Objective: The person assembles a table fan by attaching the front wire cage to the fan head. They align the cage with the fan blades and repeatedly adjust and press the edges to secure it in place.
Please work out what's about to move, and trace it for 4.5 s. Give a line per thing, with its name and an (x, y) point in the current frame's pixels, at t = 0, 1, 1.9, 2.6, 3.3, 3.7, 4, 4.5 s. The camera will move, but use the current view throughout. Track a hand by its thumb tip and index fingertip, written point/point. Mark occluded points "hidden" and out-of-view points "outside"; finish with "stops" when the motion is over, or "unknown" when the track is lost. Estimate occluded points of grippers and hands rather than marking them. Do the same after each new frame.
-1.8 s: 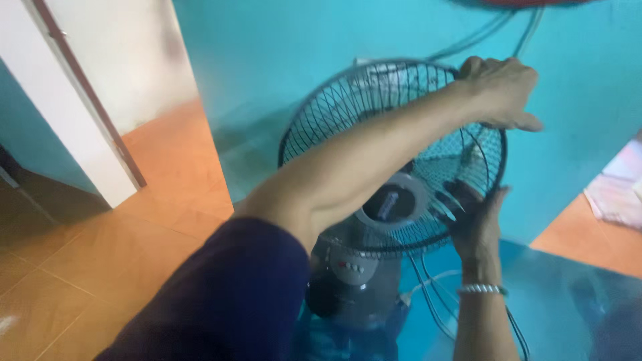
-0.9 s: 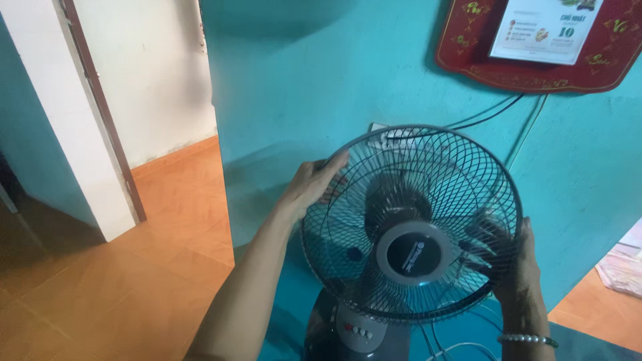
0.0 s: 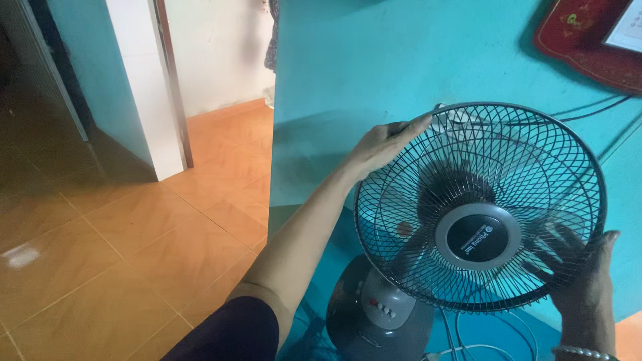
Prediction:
table fan with black wire cage: (473, 219) (477, 223) (485, 223) (485, 225) (485, 224) (482, 223) (479, 221) (476, 221)
left hand: (425, 125)/(417, 127) (435, 116)/(430, 138) (496, 100)/(450, 130) (526, 103)/(485, 110) (604, 132)/(565, 127) (624, 149)/(592, 126) (619, 205)/(617, 180) (607, 199)/(618, 182)
right hand: (622, 233)/(559, 224) (469, 104)/(485, 118) (539, 103)/(538, 124) (617, 127)/(602, 132) outside/(591, 204) outside/(602, 226) (619, 266)/(545, 243) (631, 273)/(556, 246)

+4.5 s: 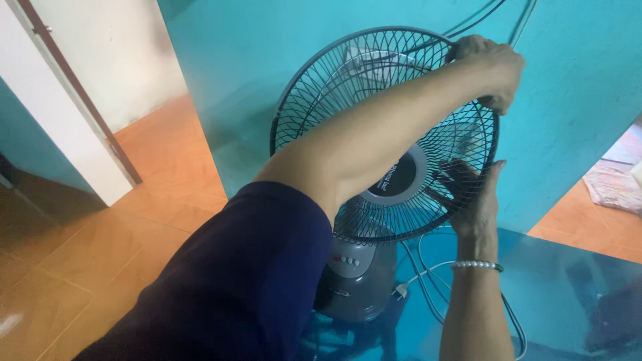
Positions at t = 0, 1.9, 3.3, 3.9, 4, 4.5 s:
table fan with black wire cage: (389, 158) (344, 173) (354, 173) (340, 160) (341, 159) (357, 170)
left hand: (483, 104)/(489, 85) (259, 184)/(283, 182) (292, 218)/(314, 210) (302, 217)/(315, 207) (302, 217)/(318, 212) (264, 166)/(285, 154)
right hand: (510, 164)/(460, 159) (293, 144)/(294, 94) (265, 170)/(275, 150) (273, 212)/(275, 182) (276, 211)/(282, 183) (272, 154)/(285, 120)

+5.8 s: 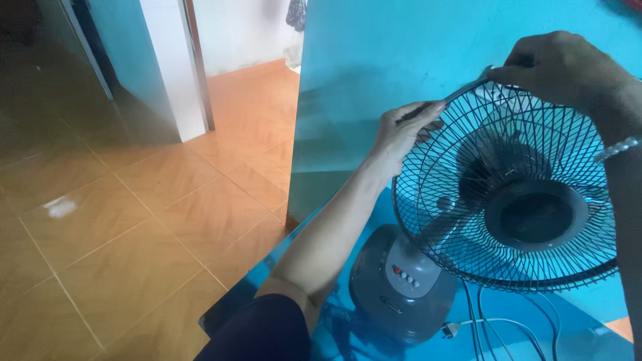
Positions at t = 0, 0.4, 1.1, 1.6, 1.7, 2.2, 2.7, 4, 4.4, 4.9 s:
table fan with black wire cage: (522, 196) (521, 196) (525, 197) (528, 199) (526, 200) (520, 200) (518, 199) (509, 194) (507, 196) (505, 186)
left hand: (441, 108)/(444, 107) (439, 107)/(442, 110) (506, 77)/(484, 94) (514, 79)/(482, 82) (555, 71)/(523, 40) (635, 79)/(564, 85) (627, 79)/(567, 81) outside outside outside
right hand: (497, 76)/(518, 72) (490, 75)/(514, 72) (629, 78)/(624, 98) outside outside outside/(636, 179) outside outside/(576, 237) outside/(572, 239) (624, 288)/(546, 246)

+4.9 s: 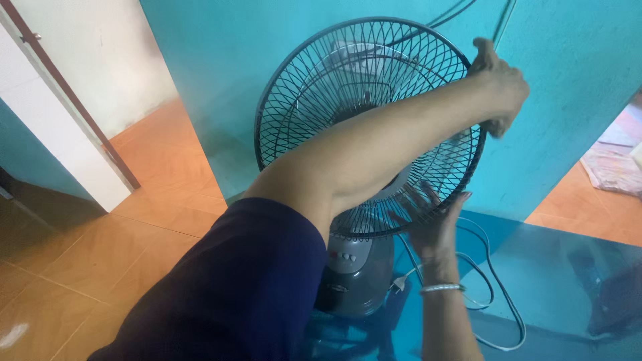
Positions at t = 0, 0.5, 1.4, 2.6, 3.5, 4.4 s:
left hand: (482, 128)/(490, 104) (479, 139)/(483, 115) unknown
right hand: (472, 195)/(424, 183) (469, 203)/(417, 185) (503, 91)/(465, 107) (409, 25)/(417, 39) (356, 26)/(385, 36) (317, 42)/(338, 31)

